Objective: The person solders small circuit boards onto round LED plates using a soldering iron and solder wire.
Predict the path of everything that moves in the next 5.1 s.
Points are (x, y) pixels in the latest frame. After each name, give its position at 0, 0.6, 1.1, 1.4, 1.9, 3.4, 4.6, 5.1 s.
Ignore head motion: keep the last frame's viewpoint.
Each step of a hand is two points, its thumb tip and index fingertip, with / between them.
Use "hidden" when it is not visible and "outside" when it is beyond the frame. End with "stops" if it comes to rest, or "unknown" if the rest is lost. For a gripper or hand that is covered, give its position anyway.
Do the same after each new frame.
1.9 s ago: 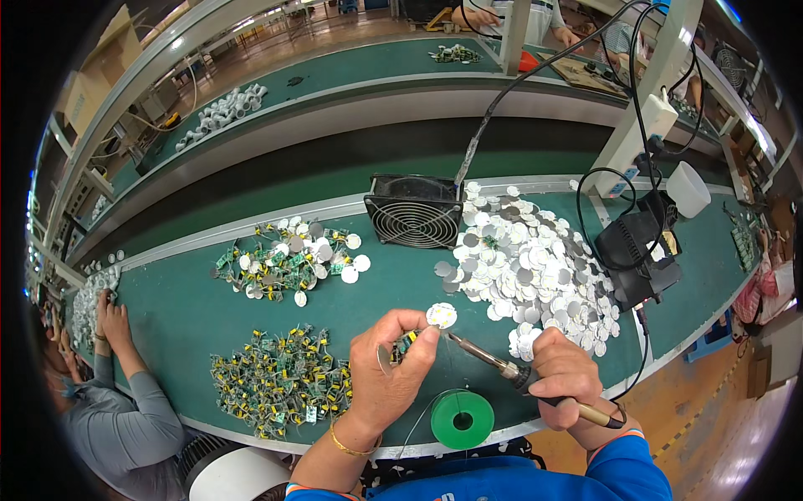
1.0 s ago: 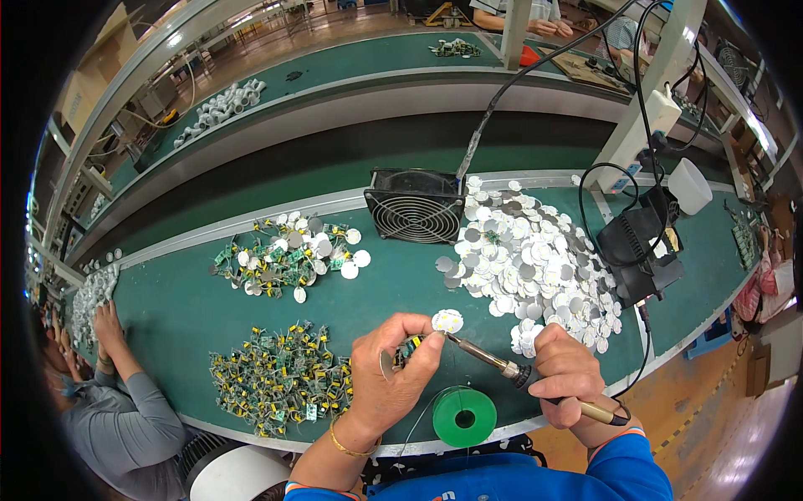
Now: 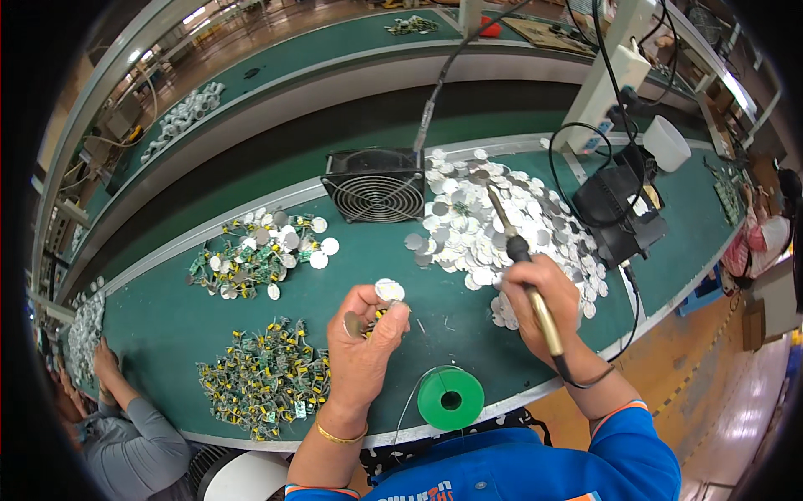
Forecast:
soldering iron with gold handle: (519, 253) (494, 256) (515, 251) (517, 255) (499, 289) (493, 293) (522, 334) (518, 360)
round LED plate with attached circuit board: (389, 292) (327, 269) hidden hidden hidden hidden hidden hidden
small green circuit board with yellow part: hidden hidden hidden hidden (371, 336) (436, 327) (394, 330) (392, 335)
round white LED plate: hidden hidden hidden hidden hidden (466, 323) (432, 319) (432, 323)
left hand: (401, 306)/(396, 299) (347, 283)/(350, 278) (291, 292)/(275, 262) (329, 360)/(328, 345) (380, 337)/(373, 330) (450, 325)/(447, 320) (411, 321)/(408, 320) (414, 323)/(410, 321)
right hand: (504, 287)/(511, 275) (491, 280)/(483, 266) (501, 267)/(498, 262) (498, 273)/(501, 266) (476, 316)/(483, 308) (468, 324)/(482, 306) (565, 383)/(524, 346) (572, 398)/(521, 364)

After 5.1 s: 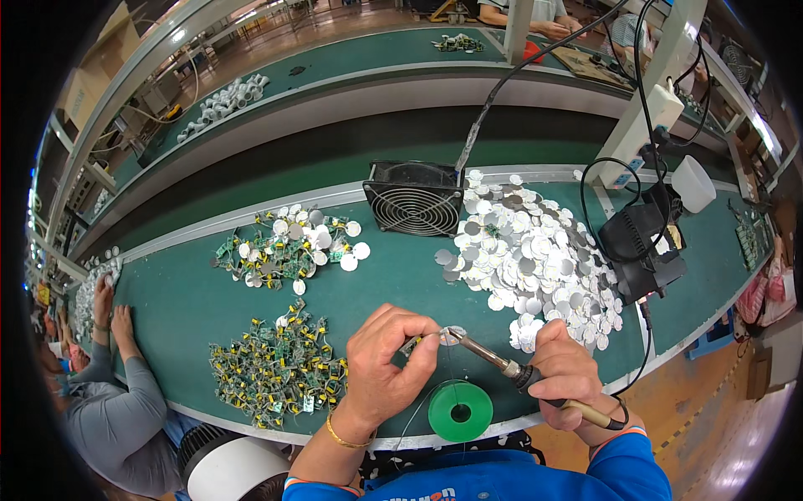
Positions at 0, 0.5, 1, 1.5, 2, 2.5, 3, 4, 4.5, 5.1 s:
soldering iron with gold handle: (531, 380) (523, 379) (528, 374) (521, 375) (523, 366) (501, 335) (506, 328) (489, 332) (519, 329) (523, 370)
small green circuit board with yellow part: (412, 343) (411, 342) (410, 341) (411, 337) (412, 336) (437, 348) (459, 359) (448, 359) (418, 339) (409, 332)
round white LED plate: (452, 336) (450, 335) (449, 335) (448, 331) (448, 330) (469, 348) (484, 351) (459, 334) (447, 325) (438, 310)
right hand: (577, 421)/(533, 384) (573, 424)/(522, 384) (567, 418)/(525, 381) (558, 414)/(519, 378) (553, 408)/(518, 374) (489, 371)/(497, 349) (494, 346)/(507, 338) (488, 357)/(485, 342) (505, 367)/(516, 346) (546, 382)/(525, 378)

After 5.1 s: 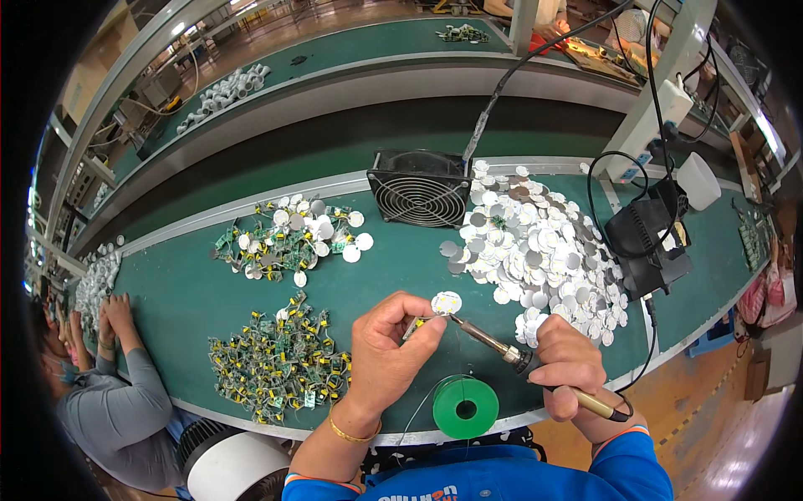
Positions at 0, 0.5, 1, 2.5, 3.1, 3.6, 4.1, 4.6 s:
soldering iron with gold handle: (532, 366) (524, 362) (530, 368) (540, 378) (561, 374) (559, 377) (554, 378) (550, 379)
small green circuit board with yellow part: (415, 326) (417, 326) (415, 328) (422, 338) stops
round white LED plate: (445, 303) (449, 303) (446, 303) (453, 321) stops
left hand: (441, 322)/(435, 319) (442, 322)/(437, 321) (440, 324)/(432, 322) (445, 340)/(440, 329) stops
right hand: (555, 379)/(534, 374) (543, 373)/(528, 372) (542, 377)/(524, 376) (565, 396)/(543, 390) (568, 396)/(568, 381) (576, 422)/(564, 381) (581, 440)/(553, 384) (570, 443)/(548, 383)

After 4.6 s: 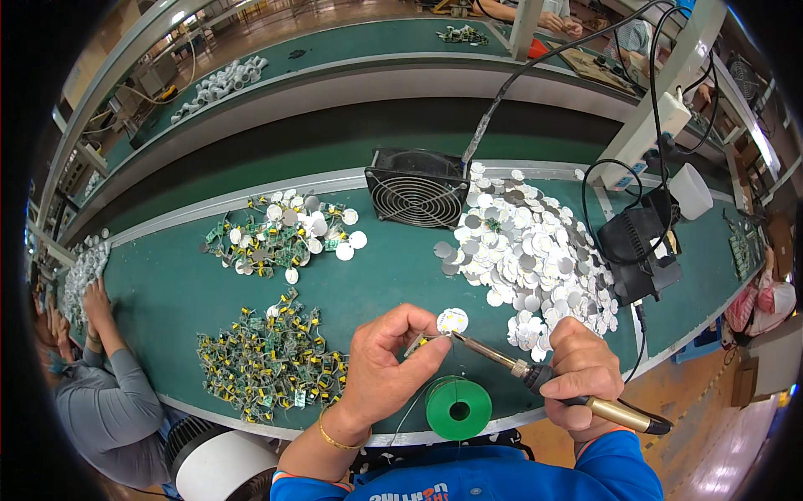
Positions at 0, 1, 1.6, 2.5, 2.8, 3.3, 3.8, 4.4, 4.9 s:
soldering iron with gold handle: (546, 381) (541, 385) (545, 385) (549, 279) (547, 276) (544, 280) (548, 285) (508, 312) (514, 309)
small green circuit board with yellow part: (418, 343) (419, 344) (414, 335) (414, 306) hidden hidden hidden (420, 335) (403, 333)
round white LED plate: (452, 322) (453, 322) (443, 313) (423, 294) (430, 271) (437, 276) (433, 280) (419, 329) (410, 328)
round white LED plate: hidden hidden hidden hidden hidden hidden hidden (452, 343) (435, 365)
round silver-backed LED plate: hidden hidden hidden hidden hidden hidden hidden (475, 335) (462, 369)
left hand: (444, 342)/(435, 335) (445, 341)/(436, 336) (438, 333)/(434, 326) (437, 305)/(432, 307) (448, 278)/(438, 262) (428, 272)/(434, 261) (429, 274)/(432, 262) (461, 328)/(457, 325) (434, 321)/(432, 317)
right hand: (566, 443)/(544, 385) (554, 450)/(539, 393) (563, 450)/(546, 393) (524, 283)/(534, 280) (522, 278)/(533, 274) (520, 280)/(532, 279) (525, 287)/(537, 288) (489, 325)/(503, 324) (493, 323)/(505, 322)

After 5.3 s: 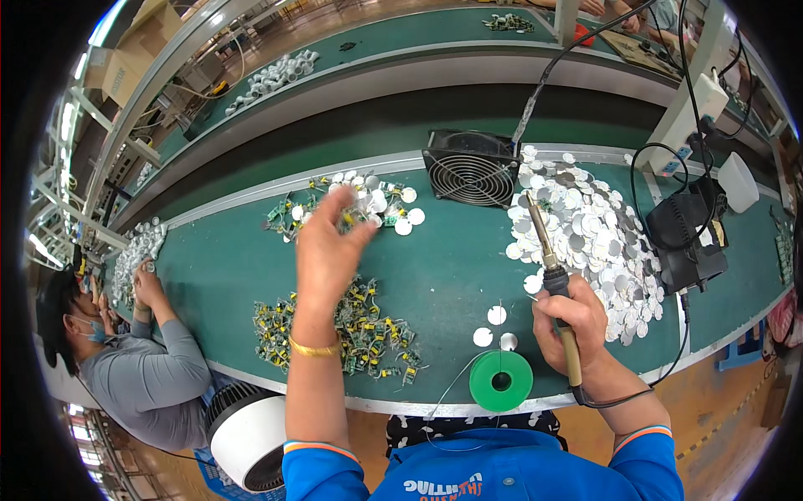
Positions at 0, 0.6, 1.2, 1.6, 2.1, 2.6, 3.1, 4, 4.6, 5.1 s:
round white LED plate: (537, 298) (525, 301) (526, 303) (525, 303) (526, 303) (526, 301) (523, 304) (520, 305) (523, 298) (522, 298)
small green circuit board with yellow part: hidden hidden hidden hidden hidden hidden (390, 288) (502, 300) (493, 312) (496, 304)
left hand: (375, 224)/(363, 199) (358, 271)/(351, 259) (357, 278)/(353, 268) (365, 268)/(363, 257) (391, 273)/(378, 255) (366, 267)/(359, 245) (395, 299)/(392, 281) (492, 289)/(503, 279) (507, 315)/(513, 308) (503, 308)/(510, 299)

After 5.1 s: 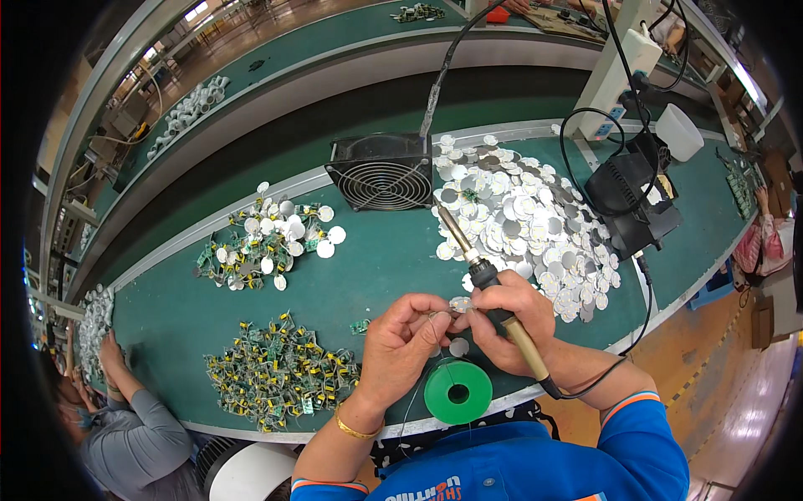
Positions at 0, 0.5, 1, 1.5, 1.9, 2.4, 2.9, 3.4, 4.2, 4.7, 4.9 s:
soldering iron with gold handle: (487, 281) (486, 285) (485, 287) (487, 288) (484, 290) (490, 289) (553, 342) (542, 365) (542, 365) (537, 365) (536, 365)
round white LED plate: (460, 304) (461, 308) (463, 310) (465, 311) (463, 312) (451, 304) (443, 308) (448, 318) stops
small green circuit board with yellow part: (434, 316) (435, 318) (435, 320) (437, 321) (435, 322) (423, 314) (409, 321) (412, 331) stops
left hand: (442, 318)/(448, 307) (450, 318)/(453, 310) (449, 318)/(453, 312) (453, 318)/(455, 313) (452, 318)/(452, 312) (437, 309)/(441, 303) (426, 316)/(418, 310) (431, 324)/(424, 318) (434, 326)/(427, 318) unknown
right hand: (469, 305)/(478, 297) (467, 312)/(478, 301) (472, 309)/(477, 302) (473, 309)/(480, 303) (470, 312)/(476, 307) (474, 320)/(484, 307) (564, 372)/(574, 337) (547, 366)/(552, 366) (545, 361)/(543, 366) (540, 361)/(533, 369) (539, 362)/(532, 368)

